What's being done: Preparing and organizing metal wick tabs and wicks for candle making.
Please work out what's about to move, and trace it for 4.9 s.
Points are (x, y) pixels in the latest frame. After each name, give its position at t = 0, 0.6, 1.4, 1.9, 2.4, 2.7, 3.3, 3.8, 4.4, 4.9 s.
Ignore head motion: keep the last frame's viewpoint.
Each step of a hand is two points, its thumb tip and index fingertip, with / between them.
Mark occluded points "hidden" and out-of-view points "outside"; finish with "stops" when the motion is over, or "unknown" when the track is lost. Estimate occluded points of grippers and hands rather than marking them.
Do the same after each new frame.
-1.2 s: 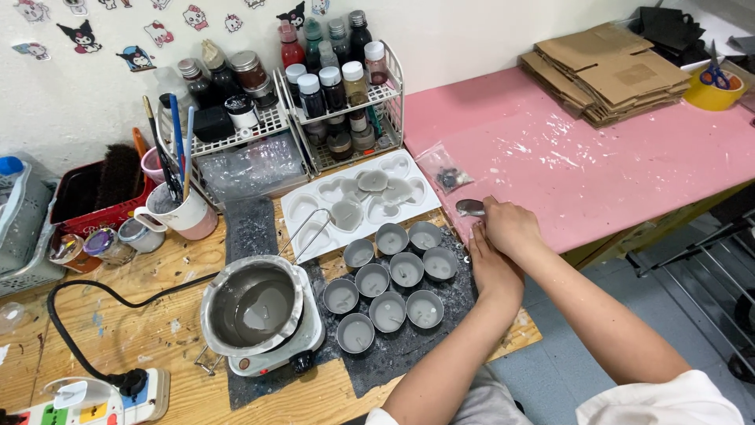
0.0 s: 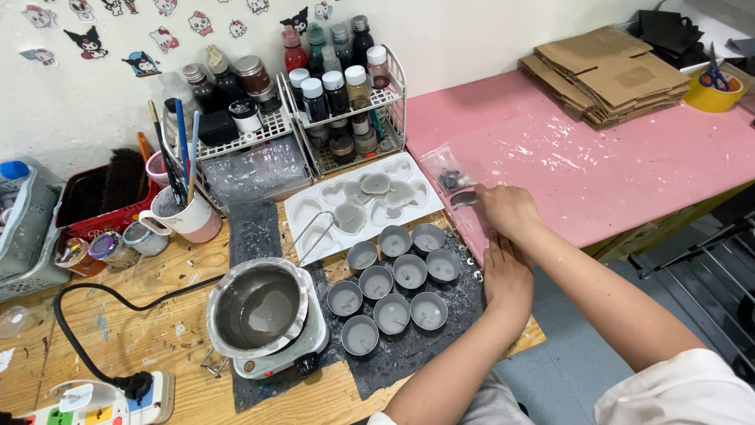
metal spoon: (467, 197) (472, 212) (481, 216) (478, 231) (477, 240) (484, 221) (274, 306) (448, 206) (478, 244) (439, 227)
left hand: (519, 267)/(507, 236) (517, 264)/(504, 236) (517, 266)/(508, 238) (522, 297)/(515, 264) (530, 336)/(518, 301) (508, 341)/(502, 308) (428, 345)/(430, 319) (430, 308)/(426, 289) (460, 254)/(453, 238) (423, 299)/(420, 280)
right hand: (481, 203)/(485, 193) (489, 217)/(492, 204) (499, 223)/(503, 213) (484, 241)/(472, 225) (489, 245)/(477, 232) (490, 230)/(483, 221) (294, 293)/(266, 291) (454, 220)/(441, 202) (487, 248)/(483, 237) (447, 239)/(440, 226)

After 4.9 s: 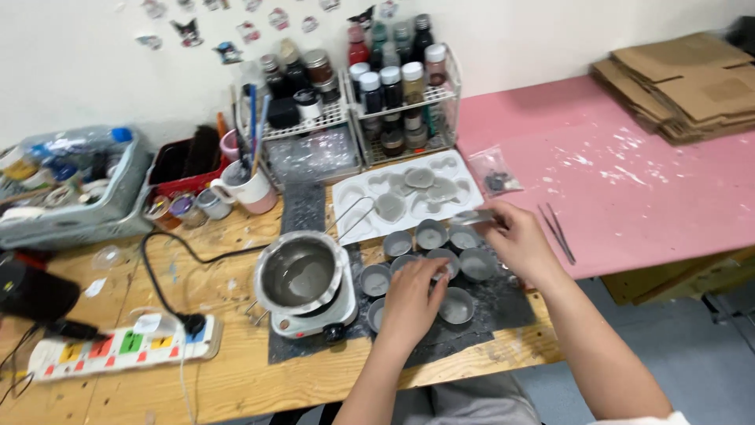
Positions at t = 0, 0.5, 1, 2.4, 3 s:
metal spoon: (474, 216) (338, 247) (539, 191) stops
left hand: (446, 279)/(446, 262) (444, 295)/(436, 285) (484, 221)/(488, 210) (485, 208)/(482, 203) (495, 211)/(493, 206)
right hand: (480, 229)/(475, 215) (357, 246)/(340, 236) (539, 208)/(532, 199) (544, 205)/(540, 205) (544, 209)/(540, 207)

